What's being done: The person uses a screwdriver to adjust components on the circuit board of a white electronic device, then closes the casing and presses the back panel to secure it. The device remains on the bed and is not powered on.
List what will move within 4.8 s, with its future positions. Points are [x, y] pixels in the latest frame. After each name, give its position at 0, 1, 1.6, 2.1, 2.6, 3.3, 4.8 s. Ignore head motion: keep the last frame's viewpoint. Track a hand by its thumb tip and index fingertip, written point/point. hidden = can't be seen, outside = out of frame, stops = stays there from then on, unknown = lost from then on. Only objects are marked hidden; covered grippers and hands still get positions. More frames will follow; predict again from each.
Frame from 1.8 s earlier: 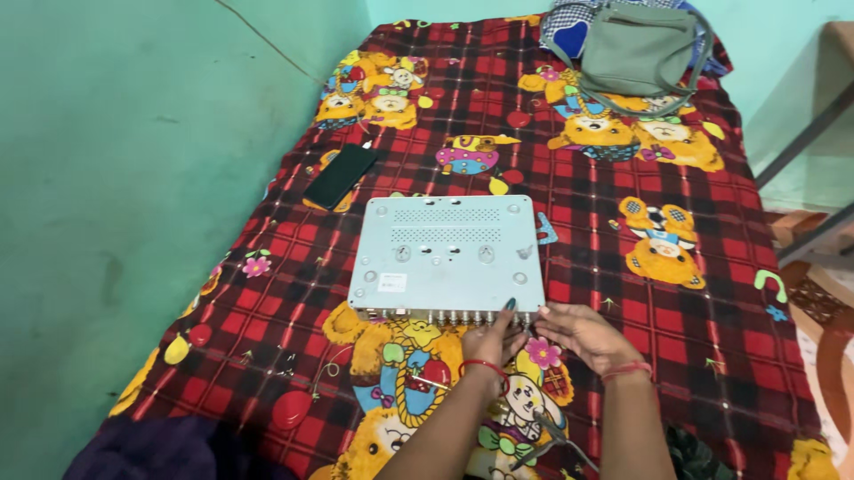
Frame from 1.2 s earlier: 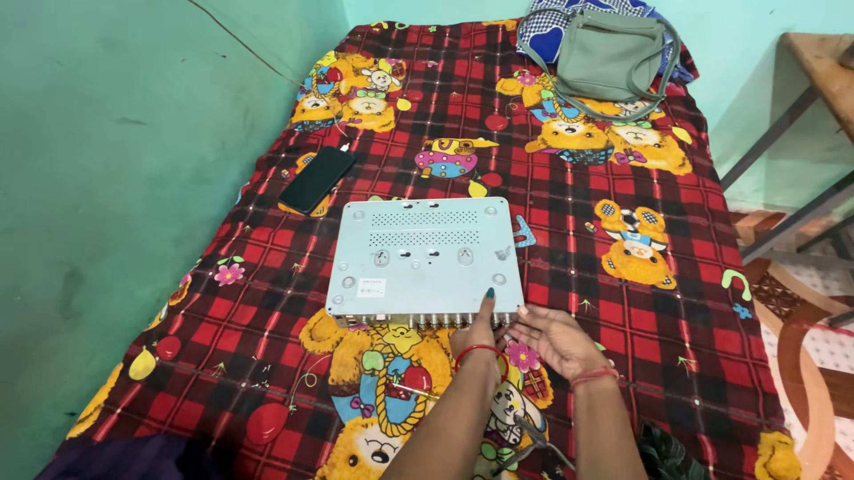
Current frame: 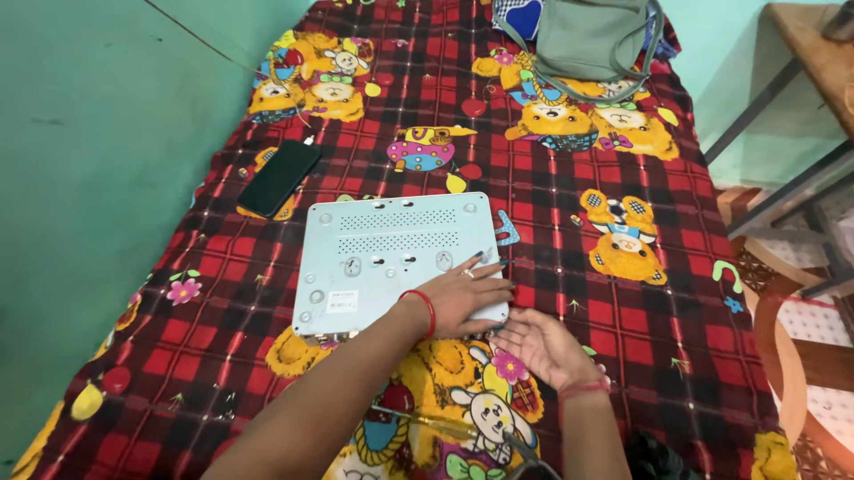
left hand: [491, 328]/[508, 297] [462, 234]/[453, 197] [458, 190]/[457, 193] [456, 194]/[453, 195] [452, 202]/[464, 189] [462, 193]/[464, 189] [457, 197]/[457, 195]
right hand: [521, 312]/[510, 317] [508, 294]/[494, 312] [478, 334]/[486, 288] [476, 325]/[489, 282] [477, 329]/[493, 281] [477, 323]/[494, 274] [475, 313]/[495, 279]

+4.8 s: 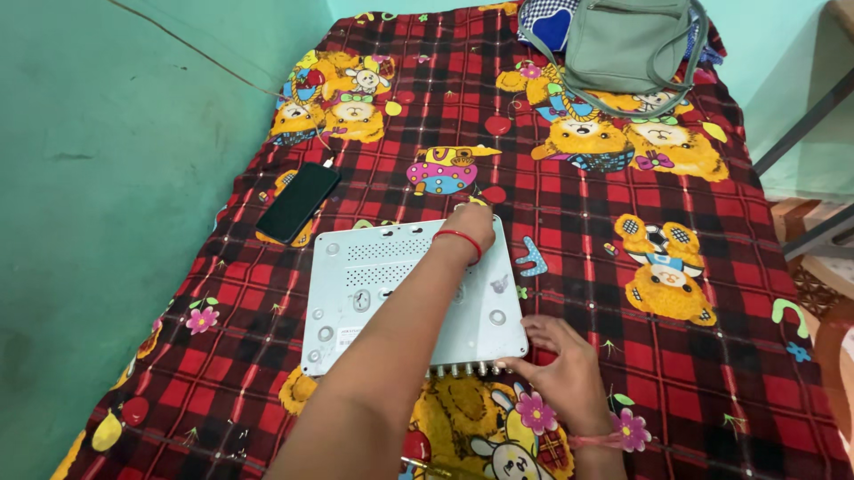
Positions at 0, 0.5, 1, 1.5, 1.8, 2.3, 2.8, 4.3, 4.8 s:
left hand: [482, 225]/[482, 222] [473, 237]/[470, 217] [476, 221]/[465, 208] [476, 212]/[466, 209] [470, 211]/[468, 211] [490, 232]/[487, 233] [382, 297]/[358, 258] [463, 360]/[454, 289] [463, 363]/[455, 290]
right hand: [500, 360]/[523, 322] [507, 375]/[521, 321] [510, 364]/[527, 319] [505, 360]/[513, 318] [506, 355]/[520, 321] [497, 388]/[505, 358] [518, 351]/[522, 323] stops

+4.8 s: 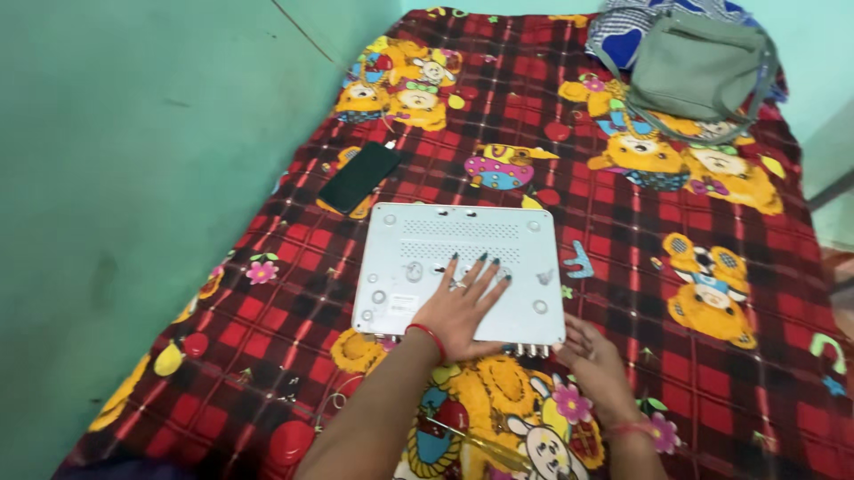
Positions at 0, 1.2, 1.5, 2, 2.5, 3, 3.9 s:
left hand: [503, 347]/[503, 277] [495, 345]/[502, 276] [497, 361]/[501, 289] [494, 385]/[503, 299] [479, 383]/[510, 291] [485, 371]/[514, 285] [525, 366]/[519, 276]
right hand: [554, 346]/[561, 315] [568, 325]/[554, 324] [568, 327]/[555, 338] [564, 331]/[557, 334] [570, 325]/[551, 333] [566, 324]/[539, 325] [567, 320]/[535, 330]

